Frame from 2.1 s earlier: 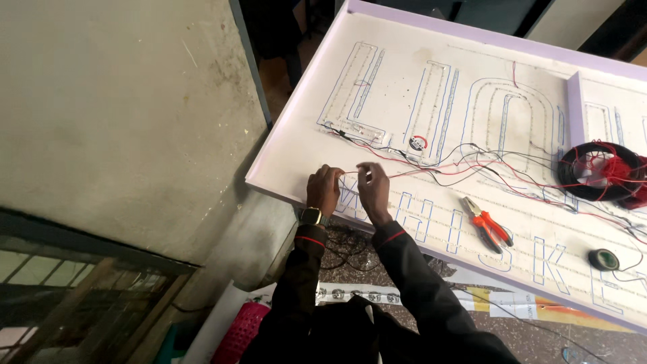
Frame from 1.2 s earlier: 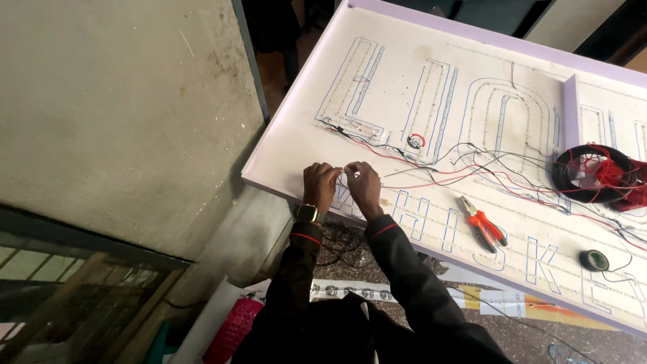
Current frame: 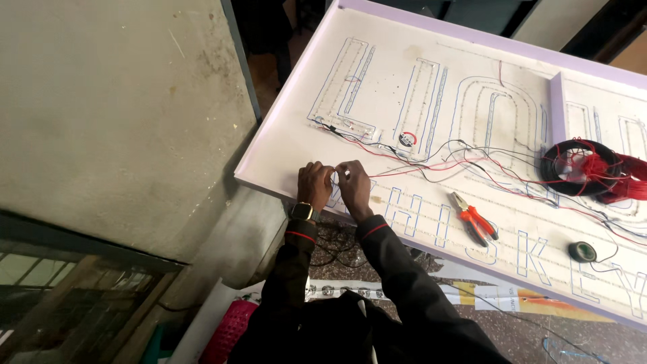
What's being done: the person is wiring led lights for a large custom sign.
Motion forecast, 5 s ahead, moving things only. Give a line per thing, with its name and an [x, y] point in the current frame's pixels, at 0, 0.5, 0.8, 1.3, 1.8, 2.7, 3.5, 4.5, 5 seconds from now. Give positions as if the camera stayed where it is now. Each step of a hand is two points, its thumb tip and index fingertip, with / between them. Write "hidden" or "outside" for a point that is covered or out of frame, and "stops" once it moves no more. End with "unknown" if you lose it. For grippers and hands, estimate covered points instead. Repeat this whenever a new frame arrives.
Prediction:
thin red wire: [392, 174] [400, 176] [396, 174] [403, 173] [393, 180] [398, 187] [394, 190] [395, 187] [404, 189]
right hand: [339, 168]/[339, 169] [335, 166]/[341, 173] [337, 165]/[340, 179] [333, 168]/[335, 164] [332, 171]/[334, 174] [339, 166]/[338, 169] [340, 177]/[334, 170] [343, 167]/[342, 160] [354, 175]/[351, 167]

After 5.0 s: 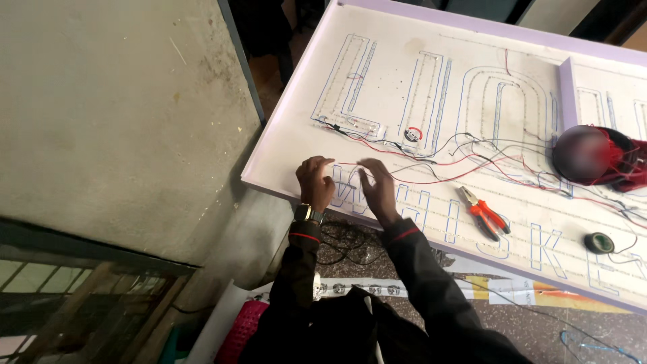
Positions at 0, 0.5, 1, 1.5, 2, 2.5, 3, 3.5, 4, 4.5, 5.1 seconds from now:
thin red wire: [406, 181] [398, 209] stops
thin black wire: [406, 168] [406, 168] [396, 172] [430, 177] [425, 189] [430, 197] [424, 190] [429, 188] [430, 188] [434, 183] [429, 193]
left hand: [328, 175]/[333, 161] [333, 175]/[324, 181] [334, 177]/[331, 184] [337, 166]/[341, 167] [341, 164]/[343, 166] [366, 173]/[369, 174] [361, 171]/[361, 170] [367, 179]/[365, 170] [365, 178]/[367, 174] stops
right hand: [360, 171]/[357, 163] [374, 204]/[372, 198] [392, 173]/[391, 172] [379, 150]/[378, 149] [368, 176]/[365, 173] [380, 165]/[377, 163] [368, 169]/[368, 171] stops

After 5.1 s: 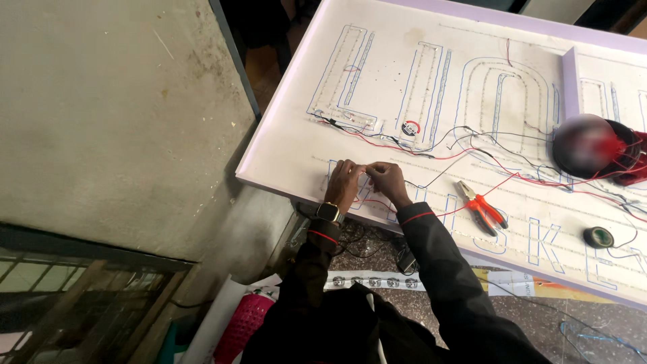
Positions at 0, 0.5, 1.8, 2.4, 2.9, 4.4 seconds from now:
thin black wire: [423, 187] [408, 163] [406, 163] [415, 187] [410, 169] [410, 167]
left hand: [358, 172]/[361, 171] [351, 166]/[352, 168] [348, 167]/[348, 170] [353, 172]/[356, 171] [346, 167]/[346, 169] [344, 168]/[346, 169]
right hand: [365, 165]/[365, 168] [352, 171]/[356, 170] [349, 172]/[353, 170] [359, 167]/[359, 168] [349, 173]/[351, 170] [349, 174]/[351, 170]

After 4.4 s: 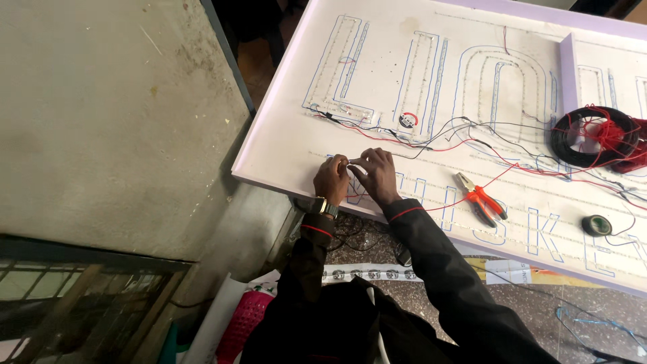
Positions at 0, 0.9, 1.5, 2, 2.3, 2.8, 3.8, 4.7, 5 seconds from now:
thin black wire: [411, 158] [413, 175] [409, 163] [409, 166] [410, 164] [412, 173] [415, 175] [412, 168] [417, 179]

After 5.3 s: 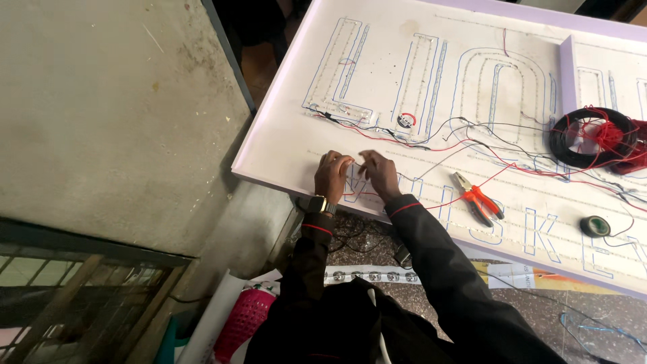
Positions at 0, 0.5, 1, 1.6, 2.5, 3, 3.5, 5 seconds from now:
thin black wire: [416, 179] [410, 170] [410, 173] [413, 179] [408, 166] [408, 165] [399, 172] [397, 169]
left hand: [348, 161]/[350, 159] [345, 159]/[344, 160] [345, 162]/[347, 160] [349, 165]/[350, 166] [334, 166]/[343, 158] [324, 166]/[331, 161] [318, 173]/[324, 169] [317, 167]/[323, 167]
right hand: [365, 152]/[359, 155] [351, 162]/[348, 158] [350, 167]/[354, 155] [354, 160]/[354, 165] [421, 280]/[418, 281] outside outside unknown

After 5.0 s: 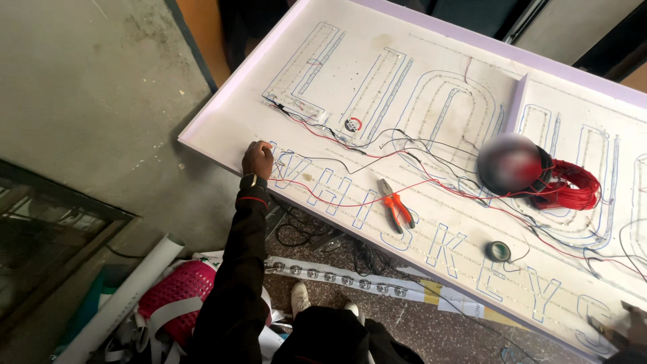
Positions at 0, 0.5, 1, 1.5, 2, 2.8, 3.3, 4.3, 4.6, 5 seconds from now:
black electrical tape roll: [497, 251] [497, 251] [497, 251] [495, 248] [500, 238] [357, 201] [348, 199] [345, 209] [336, 210] [342, 215]
left hand: [266, 147]/[271, 148] [265, 147]/[269, 147] [267, 150]/[273, 149] [259, 155]/[265, 155] [332, 222]/[339, 222] [347, 213]/[342, 195] [333, 206]/[333, 197] [350, 222]/[344, 214] [330, 201]/[333, 209] [343, 209]/[343, 215]

